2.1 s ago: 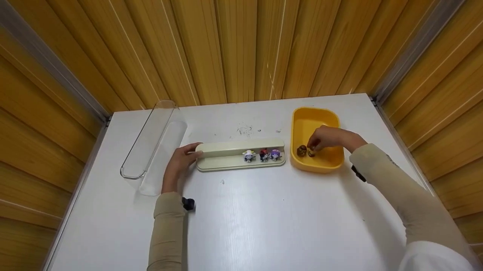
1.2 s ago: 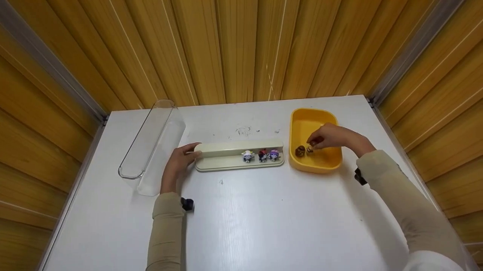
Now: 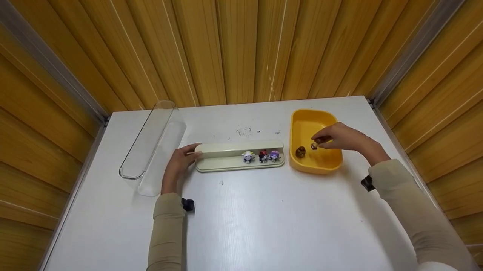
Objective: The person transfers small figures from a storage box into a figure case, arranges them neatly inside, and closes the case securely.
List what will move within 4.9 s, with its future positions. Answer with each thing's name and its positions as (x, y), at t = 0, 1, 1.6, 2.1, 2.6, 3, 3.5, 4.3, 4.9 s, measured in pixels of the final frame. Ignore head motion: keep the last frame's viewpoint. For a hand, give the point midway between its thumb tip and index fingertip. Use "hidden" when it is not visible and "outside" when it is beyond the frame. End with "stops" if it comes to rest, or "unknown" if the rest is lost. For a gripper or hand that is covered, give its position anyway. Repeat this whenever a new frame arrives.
small brown-haired figure with light body: (315, 144) (306, 147) (303, 144) (297, 145) (290, 144) (284, 143) (275, 145) (264, 147) (252, 149)
right hand: (321, 147) (311, 151) (304, 147) (299, 149) (292, 146) (286, 143) (277, 146) (266, 148) (254, 151)

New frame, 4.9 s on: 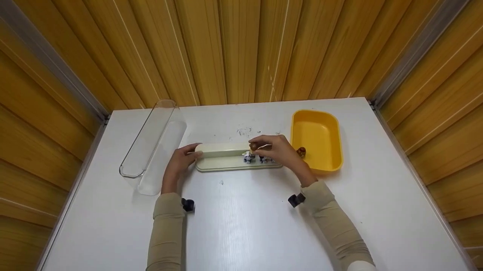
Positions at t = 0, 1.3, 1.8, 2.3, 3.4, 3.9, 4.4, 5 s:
small brown-haired figure with light body: (253, 149) (233, 157) stops
right hand: (255, 151) (233, 159) (235, 160) (236, 159) (277, 136) (304, 135) (304, 150) (304, 152)

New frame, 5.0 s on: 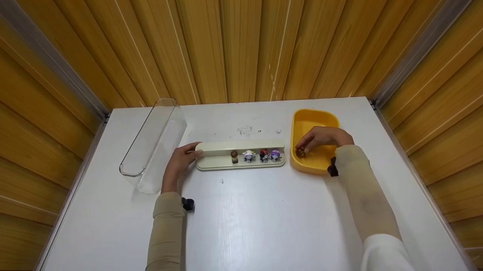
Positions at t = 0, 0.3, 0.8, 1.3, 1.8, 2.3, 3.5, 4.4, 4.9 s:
round dark brown figure: (300, 151) (301, 151) (303, 144) (303, 142) (300, 143) (294, 144) (282, 149) (266, 151) (248, 152)
right hand: (305, 152) (305, 151) (308, 144) (307, 142) (305, 144) (299, 145) (288, 150) (272, 154) (253, 155)

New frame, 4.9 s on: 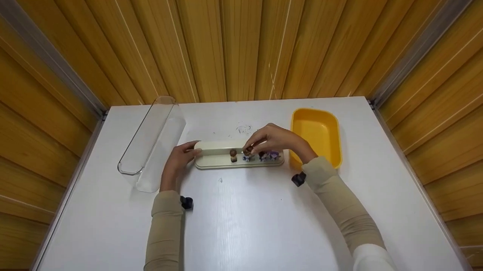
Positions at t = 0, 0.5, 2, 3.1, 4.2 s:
round dark brown figure: (248, 151) (236, 149) (223, 154) (221, 156) (214, 159)
right hand: (252, 154) (239, 152) (225, 156) (223, 159) (229, 151)

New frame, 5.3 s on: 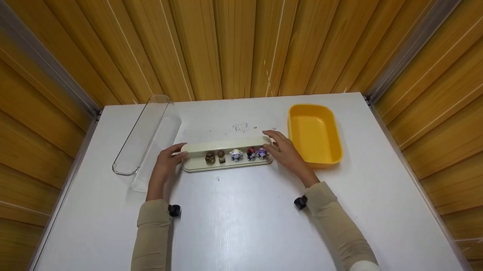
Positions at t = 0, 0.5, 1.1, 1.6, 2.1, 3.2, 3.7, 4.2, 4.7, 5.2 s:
clear plastic case cover: (147, 143) (147, 143) (147, 143) (147, 142) (148, 139) (198, 128) (217, 133) (224, 139) (227, 142) (229, 144)
left hand: (190, 151) (179, 145) (151, 141) (148, 140) (147, 143) (179, 146) (194, 146) (207, 145) (214, 145) (219, 147)
right hand: (267, 141) (272, 145) (269, 144) (267, 145) (268, 144) (268, 145) (268, 145) (269, 144) (270, 143) (282, 131)

